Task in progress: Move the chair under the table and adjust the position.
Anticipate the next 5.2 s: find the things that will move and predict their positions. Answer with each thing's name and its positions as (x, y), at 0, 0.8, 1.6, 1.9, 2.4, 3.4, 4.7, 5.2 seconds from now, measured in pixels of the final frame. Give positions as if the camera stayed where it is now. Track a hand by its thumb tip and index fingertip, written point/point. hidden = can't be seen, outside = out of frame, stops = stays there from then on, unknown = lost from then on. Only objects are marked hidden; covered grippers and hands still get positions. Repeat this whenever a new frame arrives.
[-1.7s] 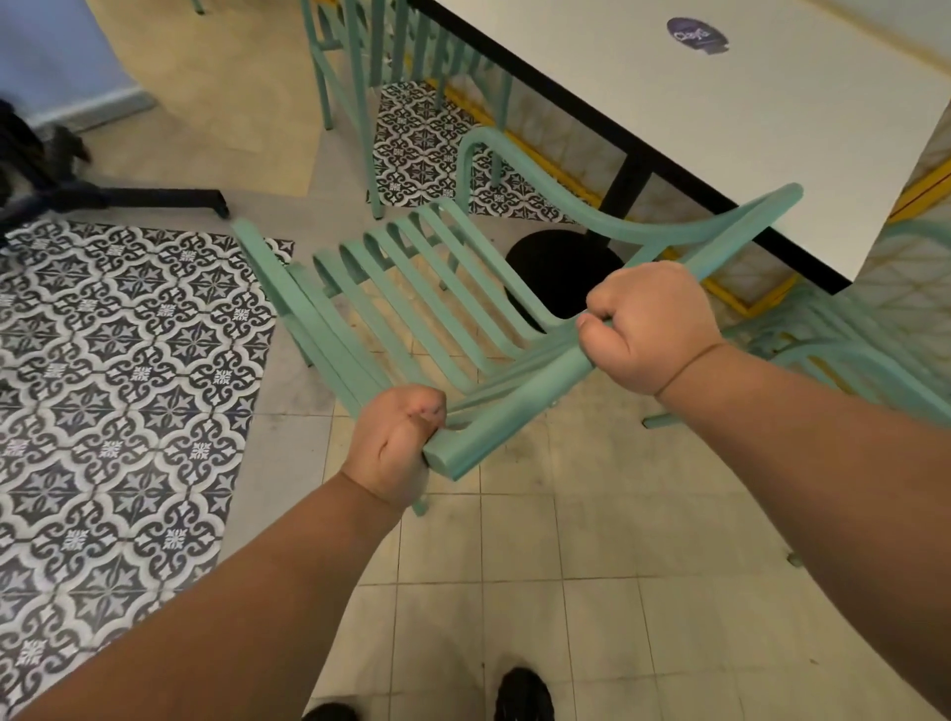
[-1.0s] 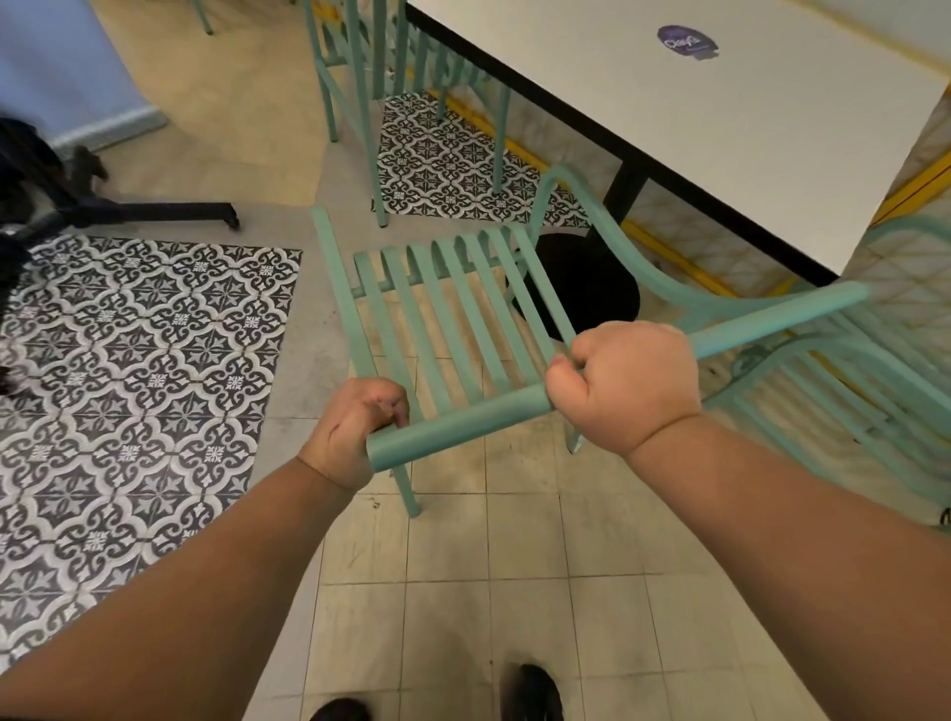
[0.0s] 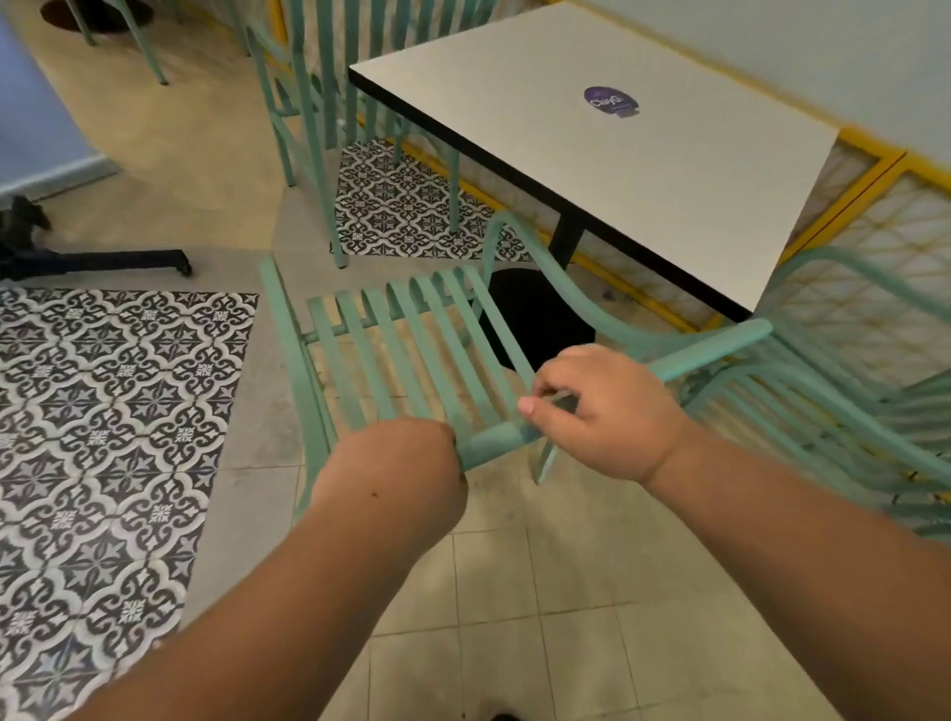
mint green slatted armchair: (438, 379) (430, 371) (388, 350) (394, 347) (383, 328) (387, 336) (398, 331) (353, 319)
left hand: (449, 457)/(440, 468) (365, 455)/(349, 458) (264, 417)/(240, 414) (264, 417)/(236, 413) (461, 440)/(418, 394) (336, 392)/(313, 385) unknown
right hand: (522, 396)/(540, 408) (516, 381)/(556, 421) (494, 323)/(523, 346) (532, 348)/(573, 385) (531, 372)/(583, 419) (416, 393)/(476, 465) (439, 403)/(467, 438) (361, 415)/(375, 444)

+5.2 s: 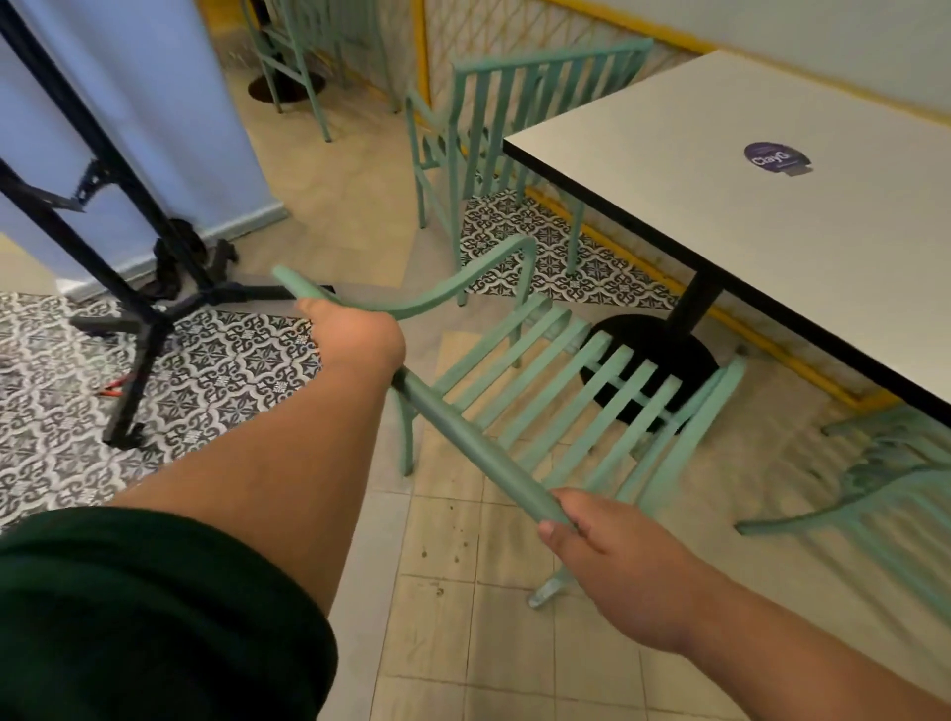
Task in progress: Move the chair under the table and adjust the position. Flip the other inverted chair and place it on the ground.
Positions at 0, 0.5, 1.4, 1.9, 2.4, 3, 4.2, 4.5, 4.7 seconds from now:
mint green slatted armchair: (528, 409) (500, 391) (513, 407) (530, 416) (538, 401) (543, 394) stops
left hand: (370, 324)/(287, 306) (344, 285)/(292, 263) (464, 409)/(435, 419) (486, 427)/(450, 431) (506, 417)/(479, 431) (146, 83)/outside outside outside outside
right hand: (540, 517)/(549, 546) (460, 465)/(462, 488) (565, 490)/(566, 521) (597, 520)/(598, 541) (583, 496)/(582, 502) (775, 188)/(775, 58) outside outside outside

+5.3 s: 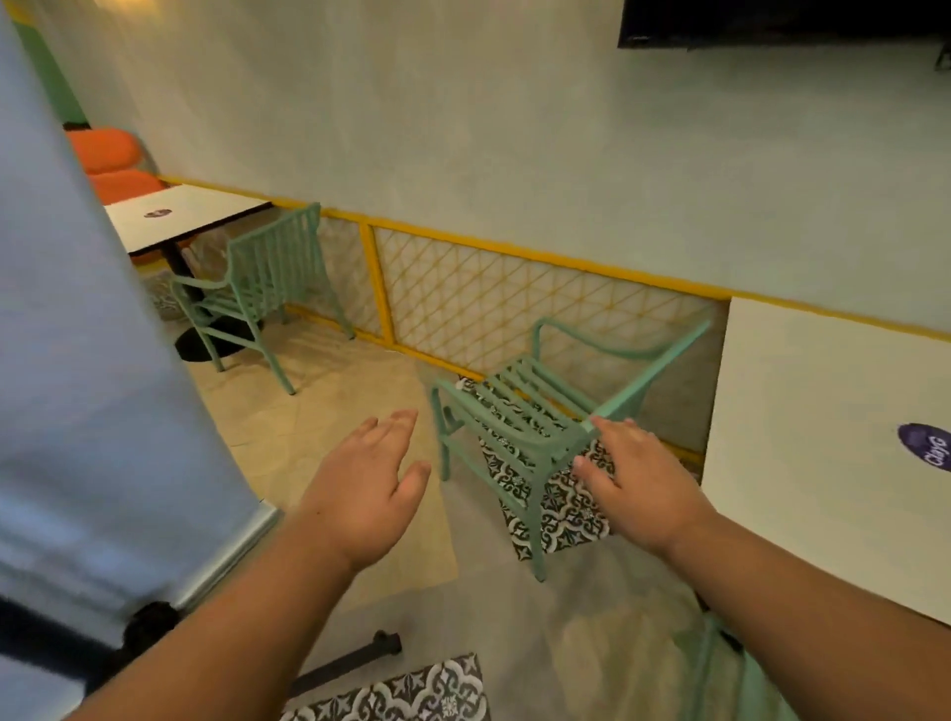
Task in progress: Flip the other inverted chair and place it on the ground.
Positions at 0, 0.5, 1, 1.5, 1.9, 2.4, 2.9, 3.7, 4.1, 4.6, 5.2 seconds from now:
mint green slatted armchair: (550, 416) (550, 416) (550, 416) (565, 429) (563, 426) (563, 428) (552, 425) (550, 423) (556, 425) (548, 410) (544, 410)
left hand: (423, 456)/(410, 401) (443, 378)/(439, 352) (477, 378)/(475, 367) (494, 407)/(480, 416) (495, 405)/(482, 417) (492, 403)/(479, 417) (476, 389)/(466, 402) (493, 378)/(499, 378) (513, 416)/(502, 427) (511, 414)/(501, 425) (499, 415)/(489, 423)
right hand: (575, 455)/(591, 414) (543, 395)/(564, 374) (514, 390)/(531, 372) (501, 403)/(518, 392) (512, 438)/(518, 442) (510, 436)/(519, 442) (488, 422)/(495, 421) (487, 425)/(496, 424) (498, 419)/(503, 428) (525, 390)/(554, 403) (519, 387)/(535, 402)

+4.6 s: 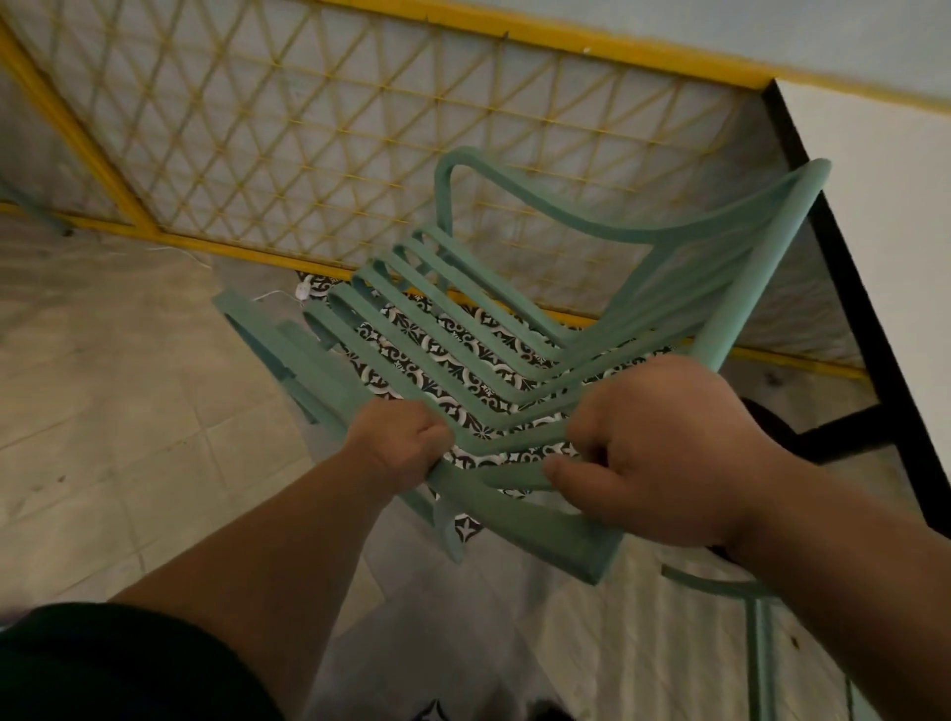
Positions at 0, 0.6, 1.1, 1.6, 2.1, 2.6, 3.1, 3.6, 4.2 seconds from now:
mint green slatted armchair: (513, 379) (514, 388) (506, 408) (539, 393) (560, 392) (565, 387) (591, 384) (542, 387) (506, 362)
left hand: (449, 432)/(426, 452) (422, 445)/(399, 458) (403, 434)/(379, 457) (422, 414)/(400, 436) (469, 485)/(497, 480) (506, 486)/(492, 578) (523, 481)/(503, 589) (431, 471)/(409, 574) (265, 431)/(248, 518)
right hand: (536, 454)/(619, 460) (516, 450)/(585, 499) (415, 510)/(477, 558) (490, 479)/(546, 528) (515, 447)/(543, 504) (555, 414)/(544, 457) (687, 358)/(742, 391) (649, 369)/(688, 410) (539, 369)/(569, 426)

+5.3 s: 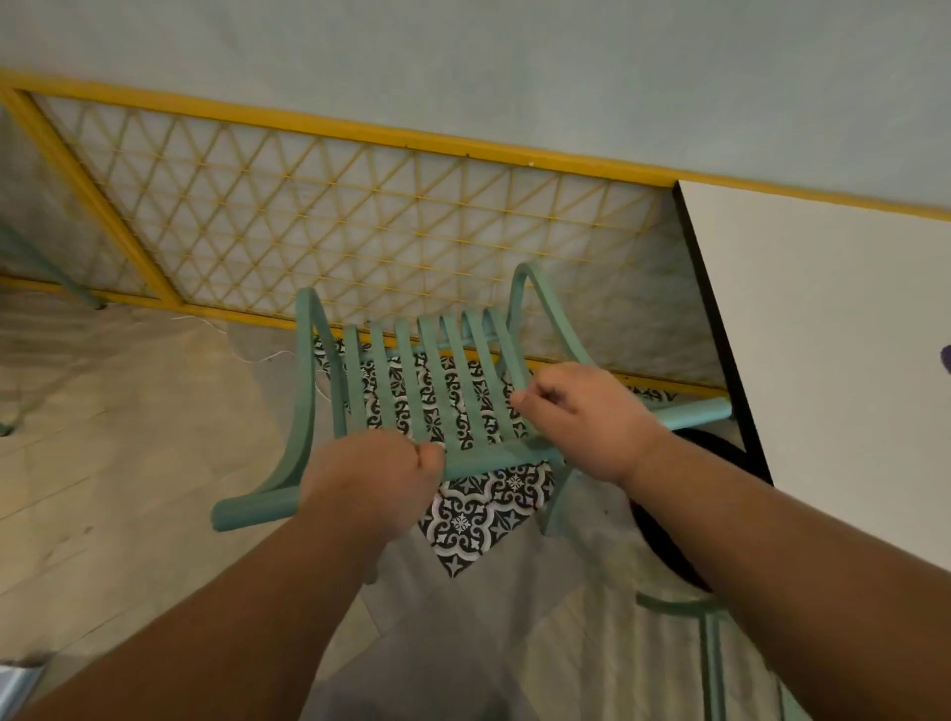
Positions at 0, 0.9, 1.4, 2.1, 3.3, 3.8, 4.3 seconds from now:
mint green slatted armchair: (446, 416) (449, 421) (420, 425) (425, 424) (454, 434) (434, 434) (405, 430)
left hand: (403, 481)/(406, 458) (356, 435)/(330, 466) (300, 417)/(269, 439) (450, 390)/(446, 410) (448, 444)/(419, 475) (392, 433)/(359, 454) (340, 415)/(310, 429)
right hand: (508, 386)/(537, 418) (559, 482)/(552, 456) (492, 508)/(468, 453) (483, 493)/(496, 489) (570, 506)/(570, 518) (520, 520)/(516, 533) (479, 524)/(460, 534)

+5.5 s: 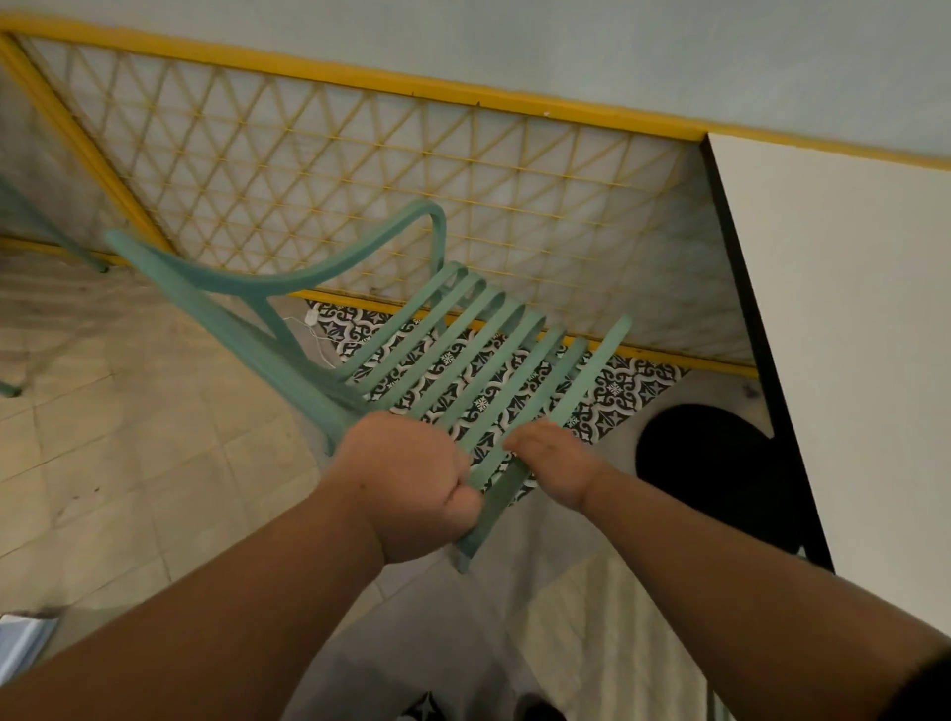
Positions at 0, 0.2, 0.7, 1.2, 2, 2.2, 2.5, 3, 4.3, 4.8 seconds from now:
mint green slatted armchair: (423, 387) (424, 386) (424, 395) (426, 423) (406, 415) (398, 418) (401, 422) (416, 412) (437, 400) (436, 394)
left hand: (474, 480)/(432, 480) (472, 475)/(428, 477) (466, 486)/(429, 486) (358, 546)/(334, 529) (334, 467)/(280, 380) (313, 465)/(182, 392) (277, 463)/(206, 385) (278, 465)/(214, 386) (265, 363)/(245, 287) (264, 356)/(249, 279)
right hand: (516, 449)/(507, 453) (515, 418)/(525, 436) (533, 459)/(527, 453) (494, 506)/(492, 497) (468, 507)/(474, 507) (463, 494)/(475, 506) (464, 499)/(472, 502) (559, 458)/(562, 449) (516, 478)/(538, 495) (487, 508)/(497, 489)

